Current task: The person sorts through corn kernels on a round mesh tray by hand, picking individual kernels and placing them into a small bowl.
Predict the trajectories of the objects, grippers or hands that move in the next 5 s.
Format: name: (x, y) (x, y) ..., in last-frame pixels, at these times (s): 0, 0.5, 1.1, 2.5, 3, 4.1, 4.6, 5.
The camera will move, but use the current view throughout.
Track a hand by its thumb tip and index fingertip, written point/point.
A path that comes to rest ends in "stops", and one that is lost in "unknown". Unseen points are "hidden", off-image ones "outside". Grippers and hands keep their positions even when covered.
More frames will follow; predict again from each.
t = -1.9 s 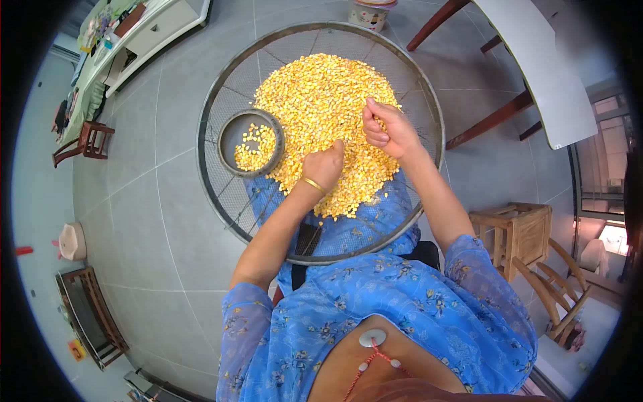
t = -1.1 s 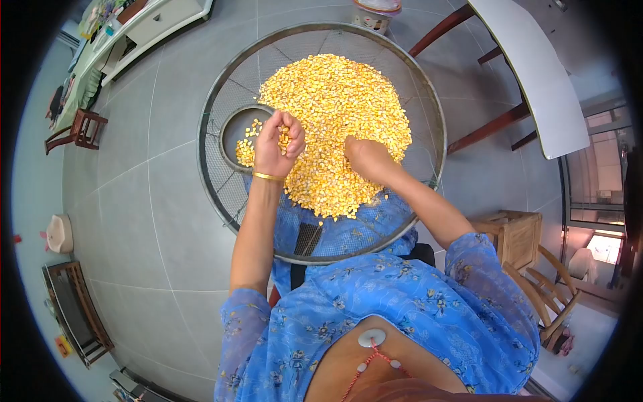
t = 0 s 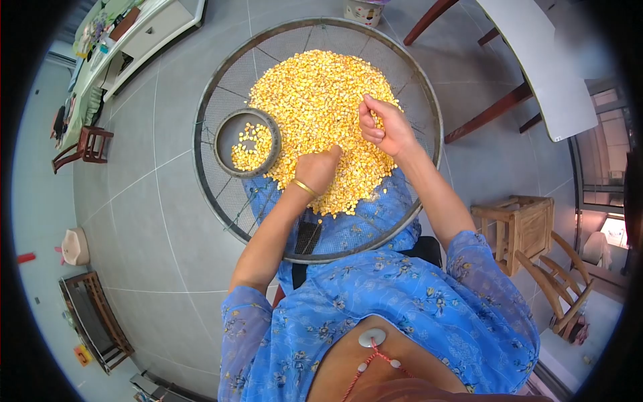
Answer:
left hand: (334, 161)/(333, 159) (258, 120)/(263, 122) (267, 118)/(276, 123) (332, 152)/(327, 151) (296, 121)/(302, 131) (331, 145)/(329, 143) (335, 167)/(335, 163) (329, 154)/(324, 148)
right hand: (368, 98)/(364, 111) (348, 159)/(349, 154) (341, 154)/(348, 151) (360, 105)/(356, 118) (350, 153)/(347, 148) (342, 140)/(340, 139) (364, 101)/(359, 112) (339, 142)/(341, 143)

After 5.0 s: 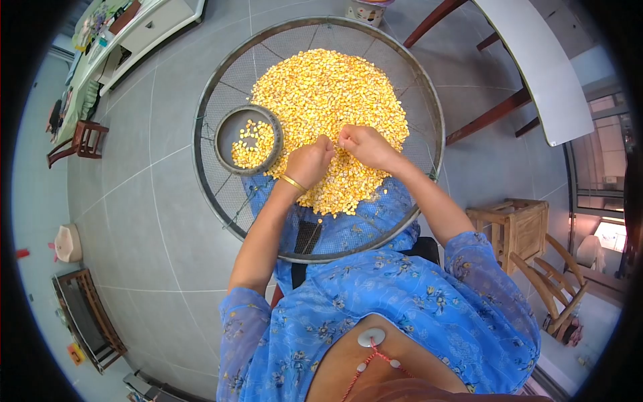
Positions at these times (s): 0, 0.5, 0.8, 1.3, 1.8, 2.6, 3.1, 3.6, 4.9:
handful of yellow corn kernels: hidden hidden hidden (270, 137) (241, 133) hidden hidden hidden hidden
left hand: (333, 153)/(328, 147) (333, 155)/(330, 153) (293, 118)/(302, 127) (264, 116)/(276, 120) (228, 110)/(244, 112) (213, 119)/(221, 111) (263, 118)/(265, 106) (316, 145)/(315, 145) (301, 134)/(300, 133)
right hand: (343, 141)/(344, 142) (343, 150)/(345, 150) (348, 162)/(347, 155) (341, 147)/(341, 146) (361, 91)/(354, 102) (268, 90)/(259, 97) (317, 115)/(313, 122) (326, 103)/(322, 109) (326, 134)/(329, 134)

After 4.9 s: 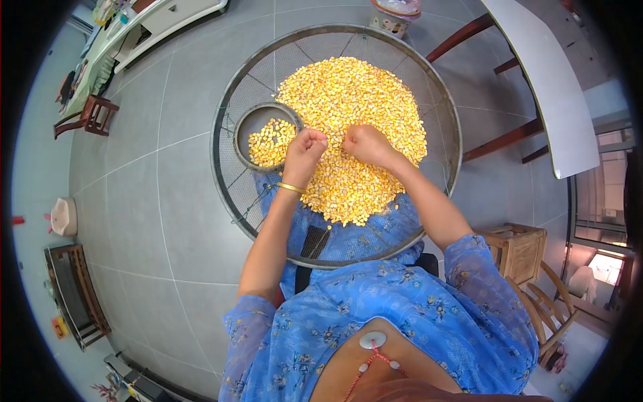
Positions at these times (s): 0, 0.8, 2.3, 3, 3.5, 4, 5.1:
left hand: (325, 141)/(324, 140) (341, 162)/(335, 165) (306, 133)/(313, 132) (345, 166)/(344, 165) (343, 152)/(340, 154) (299, 127)/(306, 131) (360, 136)/(355, 137)
right hand: (348, 144)/(350, 144) (347, 149)/(349, 147) (374, 103)/(370, 111) (357, 134)/(359, 138) (356, 158)/(360, 157) (356, 164)/(362, 163) (389, 103)/(384, 117)

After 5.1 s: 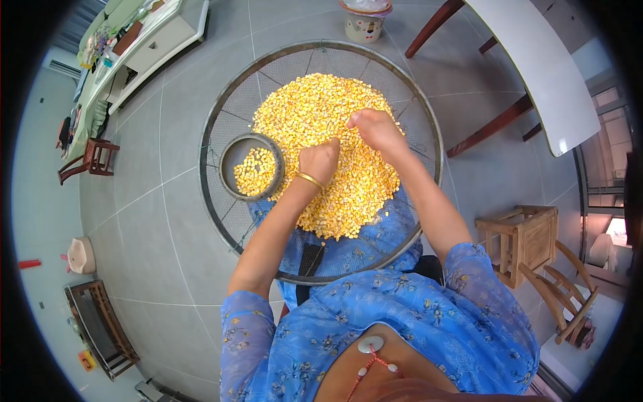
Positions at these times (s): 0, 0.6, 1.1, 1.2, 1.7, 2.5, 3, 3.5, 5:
handful of yellow corn kernels: hidden hidden (301, 172) (300, 173) hidden hidden hidden hidden (281, 176)
left hand: (337, 151)/(332, 152) (326, 152)/(318, 157) (299, 161)/(304, 161) (299, 163)/(304, 159) (337, 175)/(334, 169) (309, 157)/(310, 166) (285, 156)/(292, 164) (318, 162)/(318, 166) (267, 155)/(279, 172)
right hand: (355, 114)/(353, 129) (351, 146)/(357, 144) (346, 142)/(353, 141) (341, 133)/(343, 139) (370, 102)/(359, 113) (337, 148)/(340, 150) (345, 164)/(348, 165) (360, 110)/(359, 123) (337, 169)/(336, 163)

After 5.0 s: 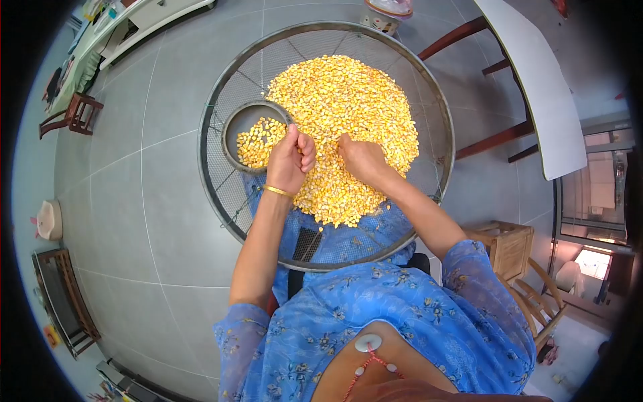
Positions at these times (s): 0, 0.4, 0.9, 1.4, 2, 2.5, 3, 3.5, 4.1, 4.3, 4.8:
left hand: (288, 125)/(299, 145) (323, 140)/(323, 144) (334, 157)/(332, 156) (344, 163)/(341, 160) (321, 132)/(323, 149) (302, 137)/(313, 120) (329, 140)/(333, 135) (341, 159)/(336, 152) (319, 124)/(321, 133) (299, 118)/(305, 126) (285, 114)/(297, 131)
right hand: (350, 154)/(349, 148) (381, 115)/(375, 116) (381, 105)/(374, 116) unknown

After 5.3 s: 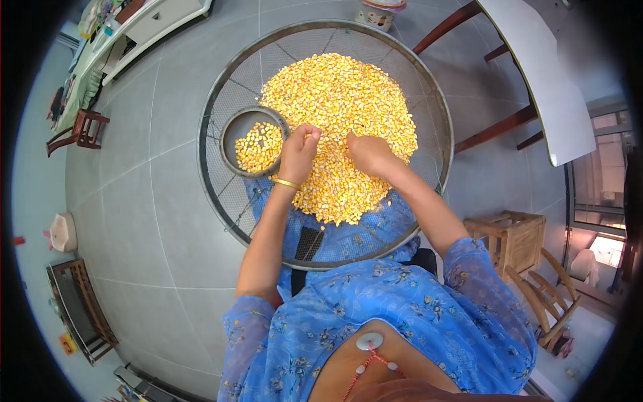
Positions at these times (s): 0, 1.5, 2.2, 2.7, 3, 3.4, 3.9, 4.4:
left hand: (316, 131)/(319, 134) (332, 152)/(329, 151) (298, 123)/(304, 132) (339, 150)/(337, 149) (337, 152)/(336, 150) (342, 142)/(337, 143) (294, 116)/(302, 137) (295, 119)/(304, 123)
right hand: (358, 152)/(359, 149) (351, 132)/(352, 134) (370, 106)/(366, 112) (375, 98)/(369, 110) (374, 100)/(367, 111) (379, 97)/(371, 105) (392, 113)/(391, 93) (333, 147)/(328, 141)

